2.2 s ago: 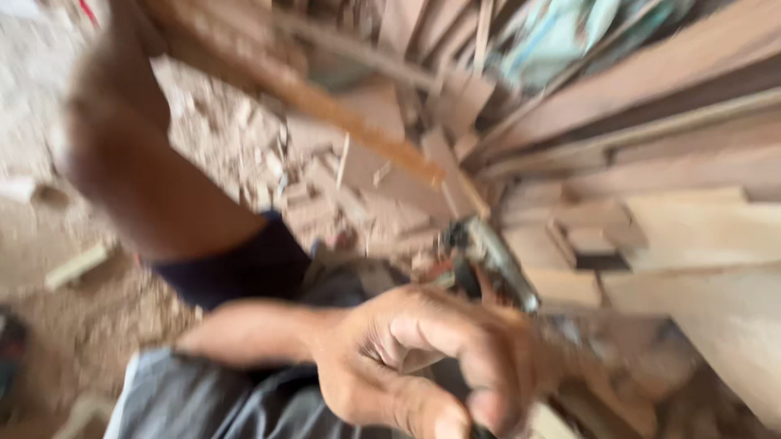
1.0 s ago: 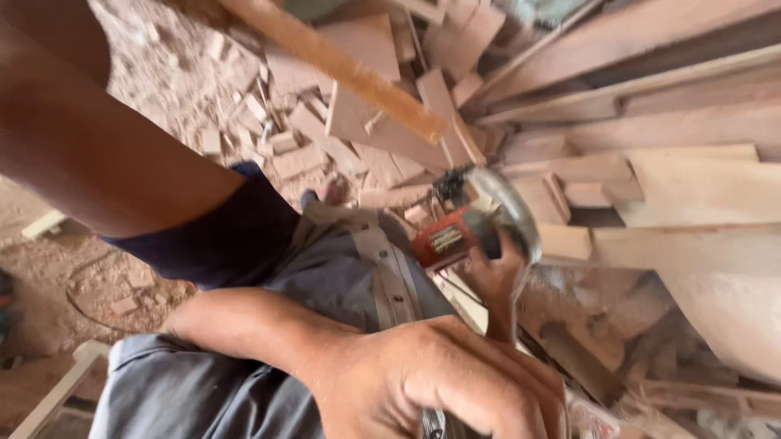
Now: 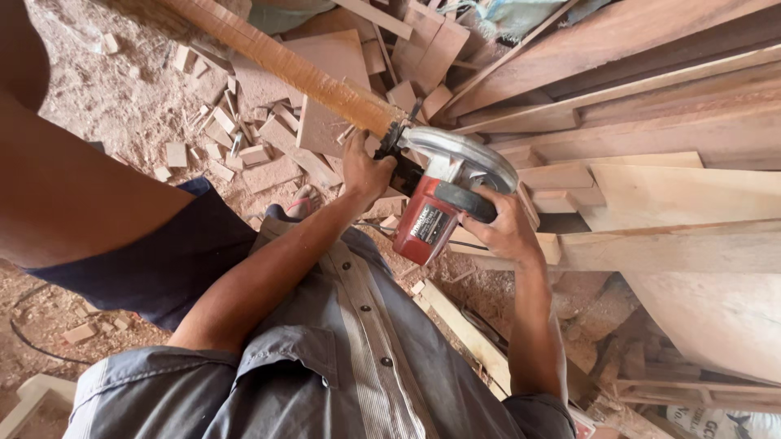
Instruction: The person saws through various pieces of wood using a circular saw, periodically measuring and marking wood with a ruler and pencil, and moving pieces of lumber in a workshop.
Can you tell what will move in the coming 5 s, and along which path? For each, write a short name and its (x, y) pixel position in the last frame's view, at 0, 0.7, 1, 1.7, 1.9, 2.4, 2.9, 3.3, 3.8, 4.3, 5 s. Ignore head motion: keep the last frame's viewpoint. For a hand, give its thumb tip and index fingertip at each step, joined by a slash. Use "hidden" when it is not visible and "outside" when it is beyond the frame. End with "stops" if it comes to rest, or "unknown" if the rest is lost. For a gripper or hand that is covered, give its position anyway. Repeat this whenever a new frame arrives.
red circular saw: (449, 193) (419, 172) (394, 159) (348, 125) (341, 118) (313, 102) (287, 86) (269, 77) (238, 60) (398, 176) (447, 237)
saw edge guide with wooden fence: (372, 102) (338, 73) (313, 60) (263, 22) (255, 15) outside outside outside (269, 18) (361, 65) (473, 163)
left hand: (388, 157)/(364, 128) (360, 140)/(343, 116) (342, 128)/(310, 91) (291, 98)/(263, 63) (284, 94)/(263, 63) (259, 76)/(242, 54) (237, 63)/(217, 33) (218, 50)/(213, 31) (201, 28)/(182, 5) (430, 196)/(444, 188) (458, 277)/(456, 277)
right hand: (461, 218)/(464, 201) (433, 195)/(437, 187) (410, 183)/(413, 177) (355, 143)/(359, 134) (348, 140)/(351, 131) (321, 121)/(325, 113) (292, 105)/(296, 98) (273, 95)/(280, 90) (223, 73)/(214, 28) (393, 218)/(397, 195) (405, 300)/(414, 280)

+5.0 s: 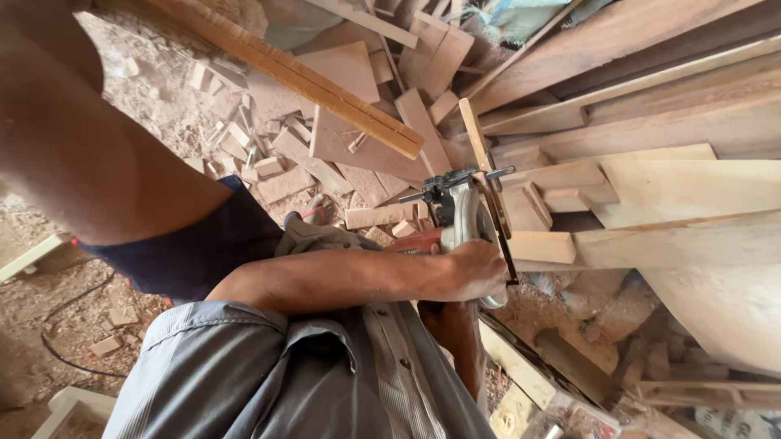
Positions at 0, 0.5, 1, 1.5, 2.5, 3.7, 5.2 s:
red circular saw: (461, 238) (458, 264) (459, 266) (455, 260) (449, 277) (359, 279) (330, 271)
long wooden strip: (287, 71) (287, 71) (242, 34) (209, 48) (180, 58) outside (185, 22)
saw edge guide with wooden fence: (483, 165) (477, 210) (468, 227) (462, 221) (460, 225) (405, 237) (367, 198)
left hand: (474, 276)/(471, 277) (397, 168)/(402, 148) (322, 69)/(323, 80) (238, 81)/(270, 74) (240, 92)/(257, 92) (247, 50)/(257, 58) (316, 215)/(319, 203)
right hand: (423, 301)/(430, 282) (444, 274)/(459, 255) (448, 276)/(456, 266) (449, 269)/(454, 268) (439, 285)/(447, 273) (345, 281)/(370, 276) (297, 279)/(319, 269)

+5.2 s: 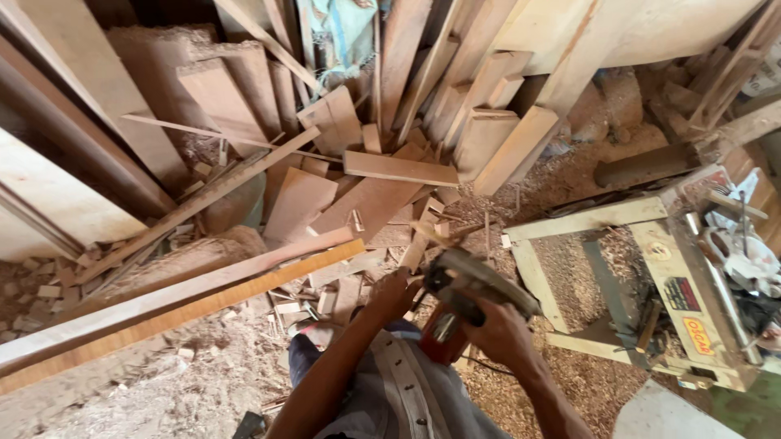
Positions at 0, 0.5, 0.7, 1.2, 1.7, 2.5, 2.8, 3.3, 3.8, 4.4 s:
red circular saw: (470, 299) (516, 349) (544, 378) (579, 415) outside outside outside (534, 427) (494, 307) (448, 320)
saw edge guide with wooden fence: (437, 237) (512, 298) (547, 325) (600, 365) (589, 358) (739, 302) hidden hidden hidden hidden
left hand: (418, 282)/(408, 275) (469, 338)/(467, 329) (501, 351)/(488, 351) (527, 363)/(511, 366) (572, 343)/(576, 354) (722, 309)/(705, 318) (668, 334)/(649, 333) (340, 365)/(332, 369) outside outside
right hand: (466, 323)/(466, 305) (528, 390)/(510, 350) (561, 414)/(545, 372) outside/(591, 407) outside/(598, 432) outside outside (506, 405)/(497, 402) (471, 324)/(468, 309) (424, 334)/(427, 328)

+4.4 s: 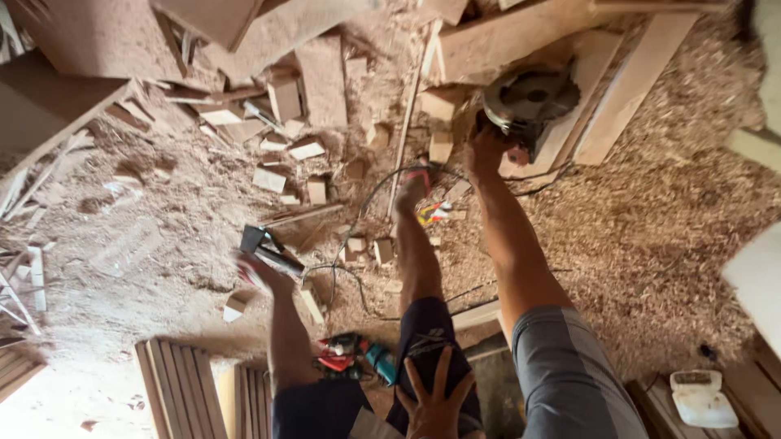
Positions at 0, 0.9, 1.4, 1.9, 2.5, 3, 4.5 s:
red circular saw: (527, 107) (532, 98) stops
steel try square with orange handle: hidden hidden hidden outside outside hidden (236, 280)
left hand: (473, 416)/(471, 375) (98, 387)/(105, 355) (194, 413)/(198, 382) outside outside/(389, 427) outside/(333, 422) outside
right hand: (473, 134)/(482, 121) (269, 415)/(267, 409) outside/(297, 434) outside outside outside outside

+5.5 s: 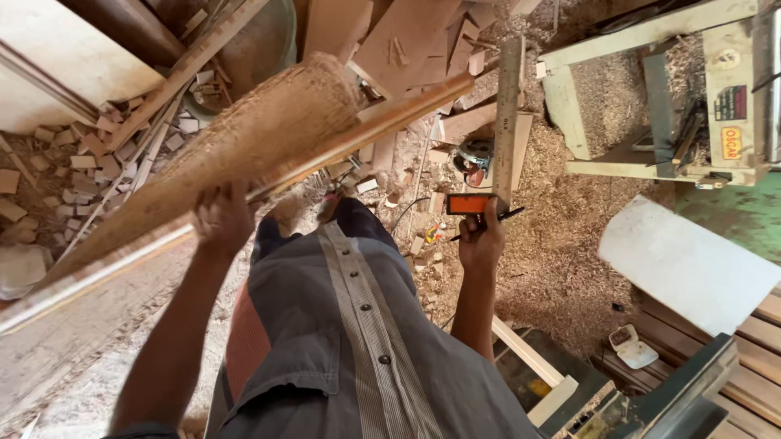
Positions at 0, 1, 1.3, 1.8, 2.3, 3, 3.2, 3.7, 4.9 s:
long wooden strip: (238, 201) (203, 208) (199, 211) (180, 221) (167, 251) (189, 237) (202, 231) stops
steel try square with orange handle: (503, 152) (480, 140) (468, 144) (441, 133) (342, 119) (271, 130) (260, 137) stops
black pen: (498, 219) (472, 216) (470, 217) (450, 214) (394, 192) (347, 138) (344, 138) (343, 126) (356, 113)
left hand: (258, 194)/(244, 182) (204, 216)/(207, 205) (213, 210)/(204, 194) (180, 243)/(167, 226) (142, 284)/(119, 266) (337, 177)/(299, 144) (339, 172)/(298, 138) (340, 155)/(305, 133) (342, 146)/(313, 138)
right hand: (496, 200)/(488, 199) (470, 199)/(461, 201) (461, 202)/(456, 205) (440, 198)/(436, 203) (374, 186)/(377, 195) (333, 141)/(338, 158) (331, 145)/(336, 159) (326, 137)/(327, 148) (343, 113)/(341, 118)

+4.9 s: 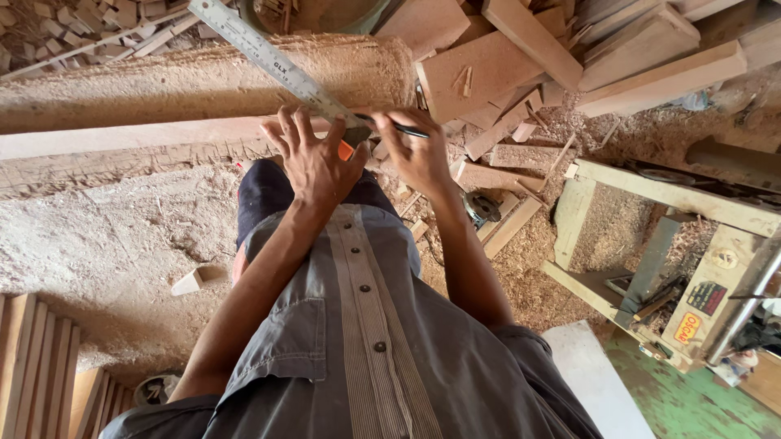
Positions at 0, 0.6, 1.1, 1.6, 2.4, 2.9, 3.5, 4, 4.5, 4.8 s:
steel try square with orange handle: (293, 79) (291, 77) (289, 74) (236, 110) (188, 95) (186, 91) (185, 96) (187, 100) (183, 96) (194, 96)
black pen: (397, 127) (402, 133) (375, 127) (275, 181) (193, 152) (189, 154) (193, 156) (193, 159) (193, 153) (198, 153)
left hand: (364, 147)/(341, 122) (362, 147)/(338, 118) (361, 148)/(338, 114) (259, 174)/(251, 164) (144, 151)/(161, 158) (144, 146)/(159, 146) (151, 144)/(166, 149) (153, 143)/(169, 150) (165, 151)/(176, 148) (164, 148)/(177, 144)
right hand: (385, 120)/(380, 122) (386, 128)/(388, 131) (360, 134)/(360, 151) (264, 188)/(271, 177) (218, 164)/(205, 125) (212, 165)/(201, 127) (208, 167)/(198, 127) (211, 168)/(200, 128) (207, 167)/(194, 134) (207, 165)/(195, 134)

